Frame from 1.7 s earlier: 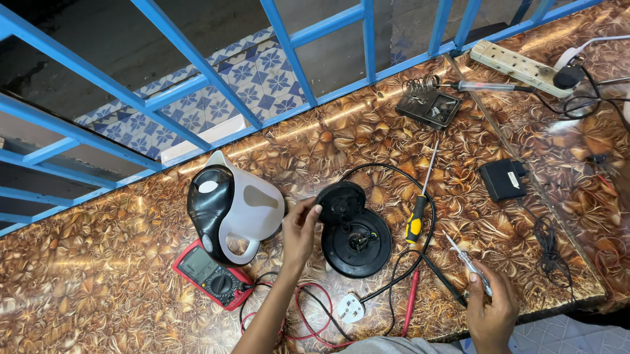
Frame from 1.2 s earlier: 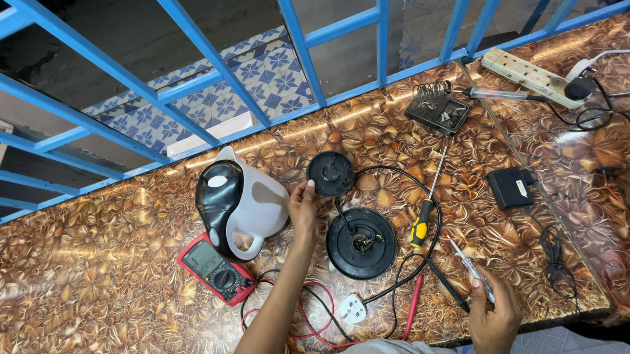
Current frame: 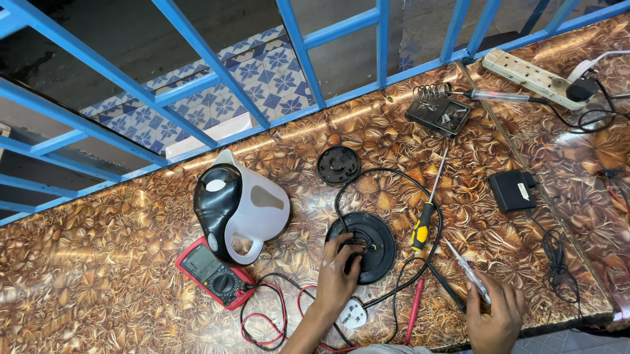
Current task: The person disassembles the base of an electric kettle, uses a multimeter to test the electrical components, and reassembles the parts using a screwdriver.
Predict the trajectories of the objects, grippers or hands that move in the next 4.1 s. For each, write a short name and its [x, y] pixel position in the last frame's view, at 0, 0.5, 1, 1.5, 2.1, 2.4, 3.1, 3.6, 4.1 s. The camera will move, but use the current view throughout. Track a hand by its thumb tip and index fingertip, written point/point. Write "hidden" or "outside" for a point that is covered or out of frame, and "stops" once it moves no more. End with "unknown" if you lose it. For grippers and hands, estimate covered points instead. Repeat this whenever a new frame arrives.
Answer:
black kettle connector with wires: [360, 247] [351, 261] [353, 272] [350, 274] [352, 276] [352, 278] [354, 276] [354, 279] [358, 280]
left hand: [360, 258]/[360, 251] [346, 270]/[353, 268] [341, 283]/[344, 280] [337, 286]/[330, 279] [340, 290]/[331, 281] [344, 293]/[339, 277] [348, 290]/[339, 266] [352, 293]/[342, 272] [354, 294]/[353, 272]
right hand: [470, 284]/[479, 273] [486, 286]/[494, 276] [379, 276]/[371, 267] [370, 283]/[364, 270] [374, 281]/[368, 271] [371, 280]/[366, 281] [377, 277]/[372, 270] [376, 282]/[370, 278] [380, 278]/[376, 271]

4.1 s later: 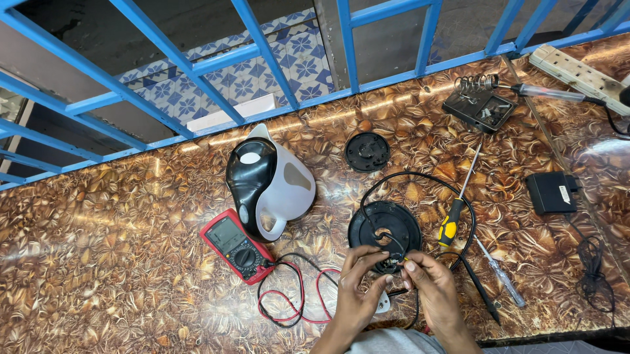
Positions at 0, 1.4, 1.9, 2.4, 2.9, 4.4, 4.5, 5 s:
left hand: [391, 277]/[389, 256] [382, 263]/[386, 259] [389, 261]/[390, 258] [387, 270]/[387, 257] [398, 281]/[394, 258] stops
right hand: [409, 267]/[404, 259] [398, 266]/[389, 269] [406, 262]/[397, 263] [410, 257]/[400, 256] [412, 254]/[404, 248] stops

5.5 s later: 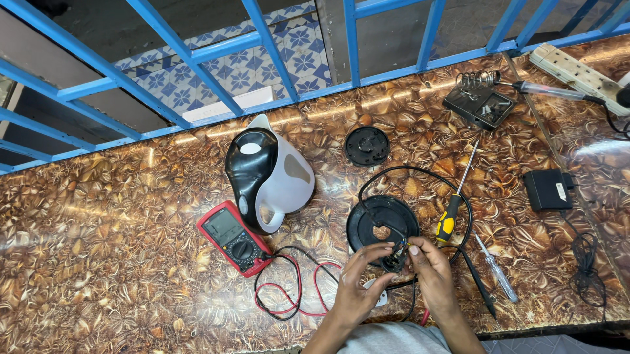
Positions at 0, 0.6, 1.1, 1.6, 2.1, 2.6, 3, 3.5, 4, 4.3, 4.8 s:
black kettle connector with wires: [394, 258] [394, 258] [394, 256] [391, 251] [380, 252] [391, 250] stops
left hand: [396, 275]/[392, 253] [398, 276]/[392, 251] [398, 276]/[390, 250] [384, 265]/[384, 248] [362, 250]/[373, 248] [385, 266]/[383, 254] [391, 273]/[386, 253] stops
right hand: [414, 250]/[406, 243] [414, 250]/[406, 243] [414, 251]/[406, 244] [411, 256]/[402, 251] [404, 258]/[394, 253] [413, 255]/[402, 251] stops

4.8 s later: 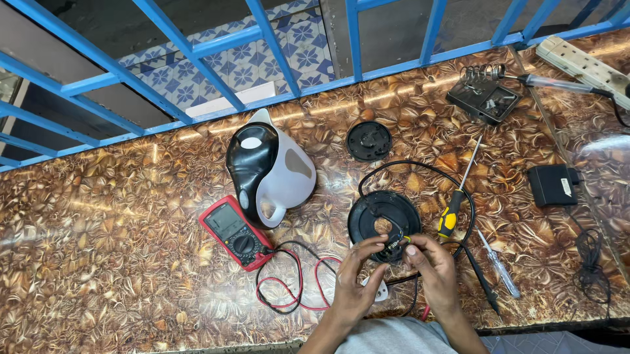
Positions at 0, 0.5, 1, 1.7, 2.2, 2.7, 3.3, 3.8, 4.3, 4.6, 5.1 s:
black kettle connector with wires: [392, 249] [392, 249] [397, 252] [397, 253] [396, 253] [395, 252] [394, 247] [384, 238] stops
red multimeter probe: [426, 312] [426, 312] [426, 312] [426, 312] [426, 312] [426, 312] [426, 312] [426, 312] [426, 312] [429, 280] [449, 284]
left hand: [389, 267]/[384, 247] [389, 266]/[385, 247] [390, 269]/[394, 256] [390, 270]/[392, 255] [392, 269]/[391, 253] [393, 270]/[388, 252] [391, 264]/[381, 241] [380, 253]/[378, 235] [373, 254]/[369, 236] [328, 246]/[324, 230] [298, 254]/[298, 249]
right hand: [409, 250]/[403, 245] [412, 250]/[405, 248] [415, 248]/[410, 245] [416, 248]/[408, 244] [417, 248]/[409, 244] [416, 247]/[409, 244] [413, 248]/[404, 243] [431, 244]/[427, 233] [443, 265]/[433, 259] [451, 300]/[436, 280] [486, 301]/[475, 284]

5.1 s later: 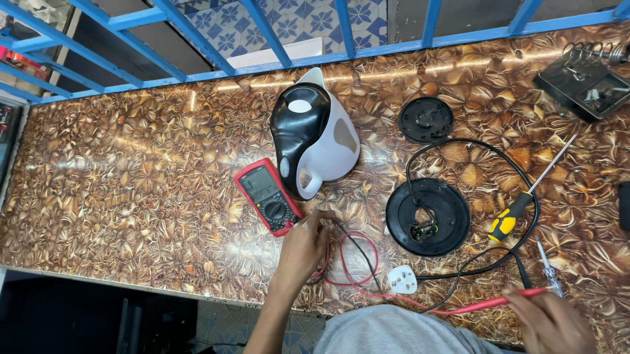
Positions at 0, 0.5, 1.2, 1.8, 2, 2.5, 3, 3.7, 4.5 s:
red multimeter probe: [504, 300] [521, 303] [547, 308] outside outside [579, 347] outside [527, 296] [459, 269]
black multimeter probe: [523, 272] [523, 272] [523, 272] [550, 314] [483, 318] [360, 282] [386, 312] [388, 262] [381, 261]
left hand: [327, 228]/[327, 223] [334, 230]/[331, 231] [390, 237]/[390, 230] [423, 258]/[423, 250] [453, 306]/[456, 278] [398, 270]/[407, 272] [424, 303]/[430, 294] [408, 249]/[416, 239] [403, 251]/[408, 241]

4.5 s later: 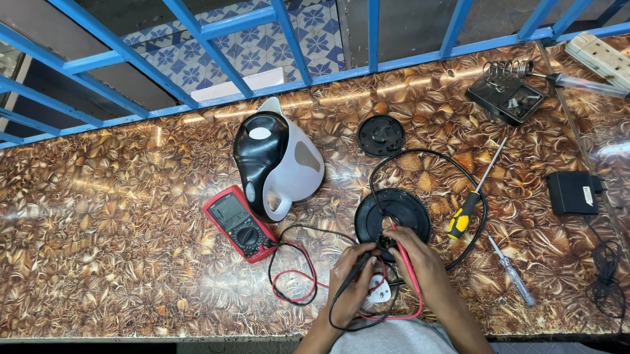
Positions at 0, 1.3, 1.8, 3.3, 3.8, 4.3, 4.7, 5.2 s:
red multimeter probe: [408, 264] [407, 265] [439, 273] [427, 272] [433, 302] [435, 301] [433, 301] [430, 301]
right hand: [391, 253]/[385, 233] [391, 259]/[388, 235] [426, 253]/[408, 243] [405, 254]/[403, 256] [408, 284]/[400, 293] [408, 285]/[402, 297] [405, 286]/[400, 298] [403, 285]/[398, 298]

